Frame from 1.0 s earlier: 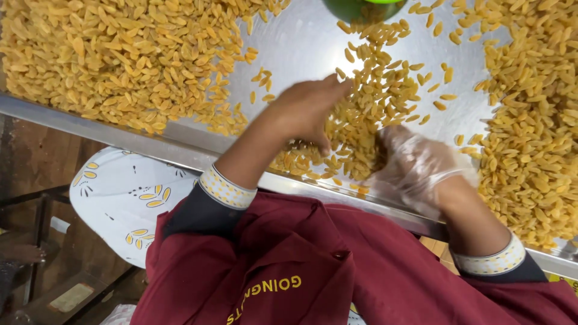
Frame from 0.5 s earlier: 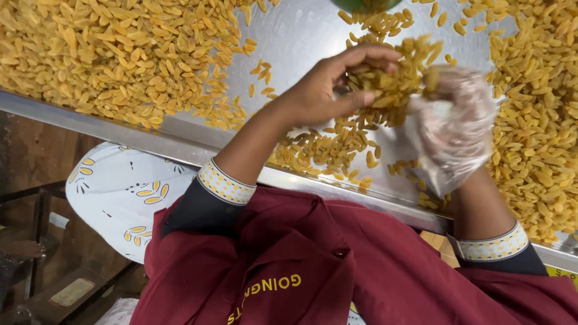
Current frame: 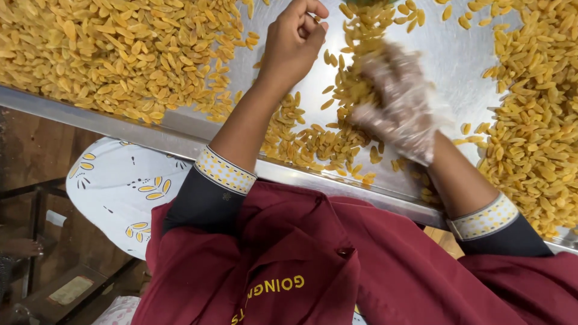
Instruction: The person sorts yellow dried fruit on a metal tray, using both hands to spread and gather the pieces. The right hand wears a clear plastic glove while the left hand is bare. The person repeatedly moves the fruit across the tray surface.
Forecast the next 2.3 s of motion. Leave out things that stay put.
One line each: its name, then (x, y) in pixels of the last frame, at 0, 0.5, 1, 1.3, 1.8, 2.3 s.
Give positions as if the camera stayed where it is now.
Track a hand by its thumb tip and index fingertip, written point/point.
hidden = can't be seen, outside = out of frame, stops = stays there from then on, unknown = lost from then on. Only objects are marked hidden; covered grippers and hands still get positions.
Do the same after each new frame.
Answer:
bunch of yellow raisins: (359, 95) (380, 118) (375, 115) (365, 139) (392, 89) (379, 87)
left hand: (322, 25)/(325, 20) (313, 35)/(312, 20) (317, 147)/(331, 76) (332, 147)/(371, 103) (379, 86)/(402, 48) (304, 18)/(293, 22)
right hand: (352, 112)/(352, 58) (414, 76)/(415, 74) (413, 129)/(435, 94) (380, 149)/(373, 120) (428, 89)/(449, 56) (407, 83)/(411, 69)

